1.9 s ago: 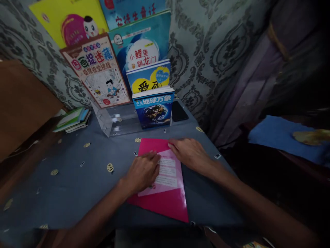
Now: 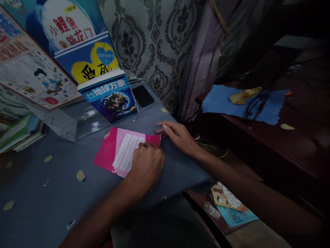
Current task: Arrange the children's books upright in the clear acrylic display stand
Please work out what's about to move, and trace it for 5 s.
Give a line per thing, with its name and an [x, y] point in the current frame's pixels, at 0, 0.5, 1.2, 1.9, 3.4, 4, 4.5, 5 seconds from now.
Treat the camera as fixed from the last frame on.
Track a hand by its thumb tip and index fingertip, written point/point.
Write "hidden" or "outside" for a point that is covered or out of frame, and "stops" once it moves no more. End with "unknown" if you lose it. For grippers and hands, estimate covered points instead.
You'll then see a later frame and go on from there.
pink picture puzzle book: [131, 154] [131, 154] [129, 154] [128, 158] [92, 141] [100, 131] [94, 130] [90, 130]
left hand: [156, 151]/[153, 153] [158, 150]/[152, 153] [141, 190]/[149, 164] [149, 189]/[147, 166] [26, 140]/[69, 147] [71, 138]/[85, 133] [84, 137]/[93, 131] [64, 135]/[91, 129]
right hand: [160, 125]/[154, 126] [162, 130]/[155, 132] [155, 143]/[157, 147] [114, 150]/[108, 150] unknown

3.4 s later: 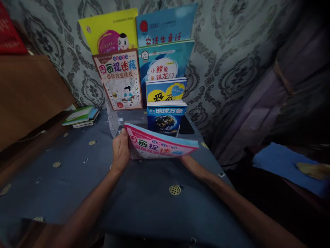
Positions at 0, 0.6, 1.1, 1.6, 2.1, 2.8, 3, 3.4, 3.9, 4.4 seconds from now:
pink picture puzzle book: [156, 147] [151, 140] [150, 138] [148, 136] [148, 136] stops
left hand: [125, 128]/[133, 143] [136, 137]/[138, 136] [142, 139]/[143, 137] [129, 132]/[141, 135] [127, 132]/[139, 133] [131, 134]/[141, 138] [136, 137]/[142, 139] [138, 139]/[143, 139] stops

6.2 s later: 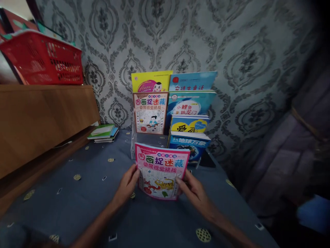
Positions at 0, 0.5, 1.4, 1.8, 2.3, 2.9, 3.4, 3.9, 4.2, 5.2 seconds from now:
pink picture puzzle book: [160, 175] [156, 173] [148, 115] [151, 108] [150, 111] [151, 114] stops
left hand: [141, 169]/[144, 170] [141, 170]/[140, 167] [135, 118]/[132, 115] [138, 112]/[135, 109] [137, 115]/[136, 112] [137, 119]/[136, 115] [137, 116]/[136, 115] stops
right hand: [176, 176]/[169, 167] [170, 178]/[164, 168] [165, 120]/[162, 117] [166, 113]/[162, 109] [164, 113]/[162, 109] [171, 106]/[167, 95] [162, 112]/[156, 107] [162, 95]/[162, 92] [165, 94]/[161, 92] [166, 96]/[161, 94]

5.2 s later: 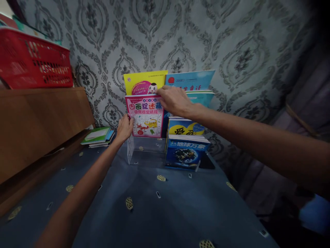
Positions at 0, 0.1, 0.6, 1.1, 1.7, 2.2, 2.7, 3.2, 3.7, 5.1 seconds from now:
green picture puzzle book: [96, 135] [96, 135] [96, 135] [94, 136] [97, 135] [96, 136] [97, 139] [102, 154] [112, 172] [183, 197]
left hand: [132, 119]/[131, 118] [131, 119]/[132, 118] [130, 122]/[129, 120] [107, 143]/[106, 138] [100, 143]/[101, 136] [97, 142]/[100, 142] [99, 146]/[100, 146] [108, 166]/[111, 165] [113, 163]/[112, 160] [152, 207]/[153, 200]
right hand: [161, 98]/[156, 96] [161, 99]/[156, 95] [159, 106]/[151, 97] [148, 194]/[138, 194] [148, 195]/[140, 194] [148, 195]/[140, 194] [148, 196]/[140, 196] [148, 196]/[141, 196] [148, 196]/[140, 196] outside

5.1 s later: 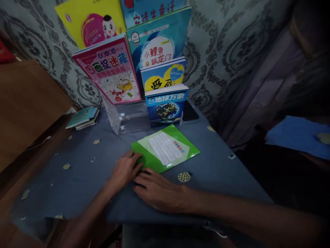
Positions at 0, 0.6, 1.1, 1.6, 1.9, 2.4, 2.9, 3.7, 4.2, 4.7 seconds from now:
green picture puzzle book: [165, 147] [166, 151] [166, 152] [166, 153] [165, 152] [166, 152] [167, 153] [165, 149] [157, 145] [166, 161]
left hand: [140, 162]/[141, 157] [147, 157]/[147, 148] [157, 155]/[156, 144] [155, 155]/[153, 143] [154, 155]/[153, 145] [168, 174]/[165, 157] [165, 174]/[164, 165] [144, 155]/[141, 166] [133, 143]/[138, 148] [142, 149]/[142, 154]
right hand: [139, 192]/[139, 193] [157, 148]/[153, 142] [168, 142]/[169, 132] [172, 144]/[174, 133] [172, 144]/[173, 133] [173, 146]/[174, 134] [188, 171]/[181, 156] [192, 149]/[188, 142] [176, 146]/[176, 148] [180, 152]/[178, 145]

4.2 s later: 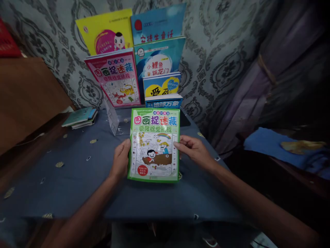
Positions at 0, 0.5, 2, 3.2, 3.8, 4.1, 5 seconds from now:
green picture puzzle book: [155, 143] [161, 161] [161, 159] [159, 160] [160, 160] [162, 161] [137, 164]
left hand: [134, 139]/[137, 146] [140, 149]/[138, 154] [175, 177]/[182, 172] [143, 142]/[147, 141] [143, 142]/[147, 141] [143, 142]/[147, 141] [162, 162]/[154, 154]
right hand: [171, 144]/[171, 147] [174, 153]/[172, 147] [168, 142]/[165, 137] [142, 172]/[135, 170] [152, 165]/[145, 160] [168, 142]/[164, 138] [166, 146]/[161, 145]

